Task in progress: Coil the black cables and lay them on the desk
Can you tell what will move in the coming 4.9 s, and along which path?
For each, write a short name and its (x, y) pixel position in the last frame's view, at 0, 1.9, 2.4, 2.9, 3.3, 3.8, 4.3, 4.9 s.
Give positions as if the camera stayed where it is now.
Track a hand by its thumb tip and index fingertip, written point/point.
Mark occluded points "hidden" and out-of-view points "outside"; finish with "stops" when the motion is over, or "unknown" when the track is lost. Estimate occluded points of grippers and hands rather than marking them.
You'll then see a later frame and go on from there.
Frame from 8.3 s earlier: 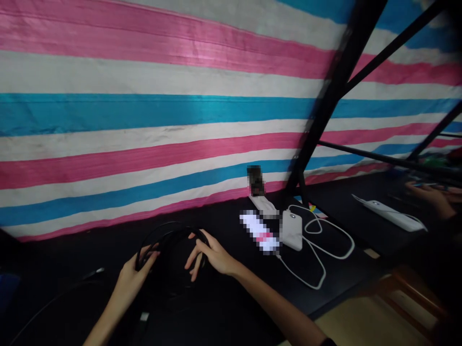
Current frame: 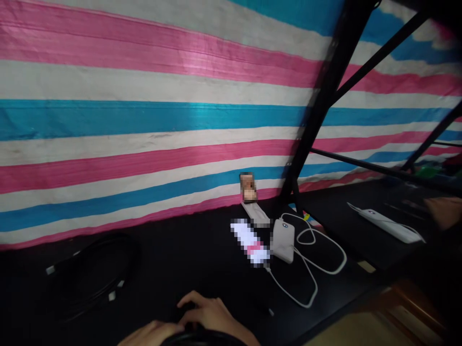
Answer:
black cable: (199, 334) hidden (271, 319) (176, 303) (185, 316) (186, 278) (174, 272) (172, 295)

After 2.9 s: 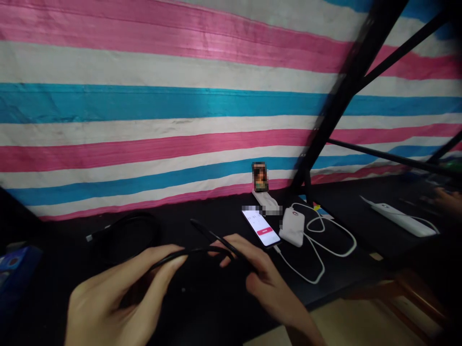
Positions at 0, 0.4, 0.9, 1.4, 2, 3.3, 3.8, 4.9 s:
black cable: (206, 264) (213, 276) (211, 248) (199, 244) (196, 263) (169, 277) (185, 268) (189, 219)
left hand: (175, 264)/(171, 251) (188, 268)/(173, 226) (161, 285)/(185, 245) (164, 247)/(174, 252) (182, 266)/(180, 256) (148, 283)/(142, 305) (162, 258)/(150, 287) (199, 274)/(189, 261)
right hand: (239, 285)/(217, 246) (226, 272)/(210, 266) (239, 212)/(231, 208) (220, 238)/(218, 221) (215, 259)/(206, 263) (166, 267)/(170, 279) (197, 252)/(201, 254) (210, 229)/(212, 216)

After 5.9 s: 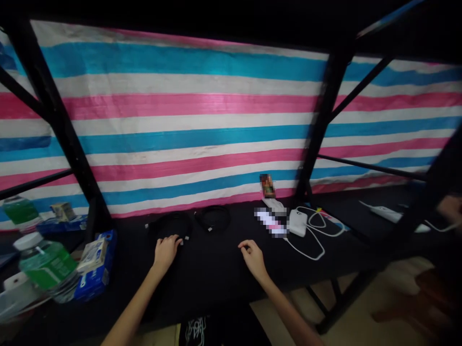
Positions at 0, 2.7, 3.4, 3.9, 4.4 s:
black cable: hidden (221, 253) (209, 258) (224, 259) (213, 240)
right hand: (243, 247)/(240, 248) (260, 235)/(257, 243) (274, 231)/(273, 232) (322, 224)/(329, 226) (295, 229)/(297, 227)

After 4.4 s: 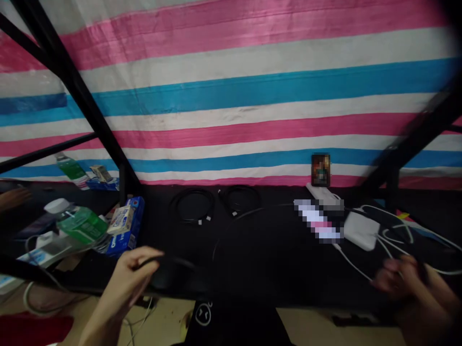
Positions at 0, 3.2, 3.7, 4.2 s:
black cable: (238, 245) (245, 294) outside (230, 189)
right hand: (388, 263)/(388, 257) (400, 219)/(440, 217) (295, 296)/(291, 307) (281, 249)/(282, 263)

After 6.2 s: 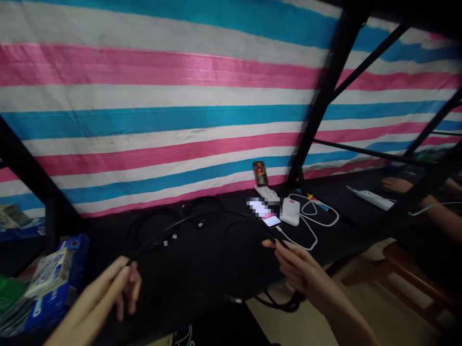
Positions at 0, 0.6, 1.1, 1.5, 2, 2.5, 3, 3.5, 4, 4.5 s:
black cable: (227, 245) (321, 308) (245, 280) (202, 271) (213, 241) (209, 219) (215, 234) (198, 252) (228, 257) (211, 201)
left hand: (136, 270)/(147, 266) (185, 285)/(184, 262) (228, 305)/(207, 240) (174, 257)/(180, 260) (182, 247)/(165, 226) (173, 246)/(177, 240) (170, 238)/(189, 224) (203, 250)/(205, 241) (228, 257)/(233, 252) (196, 201)/(198, 206)
right hand: (277, 245)/(261, 246) (352, 310)/(308, 282) (269, 268)/(252, 250) (238, 241)/(227, 241) (258, 223)/(257, 233) (268, 204)/(253, 216) (256, 219)/(251, 223) (258, 258)/(258, 219) (233, 242)/(236, 266) (230, 193)/(232, 209)

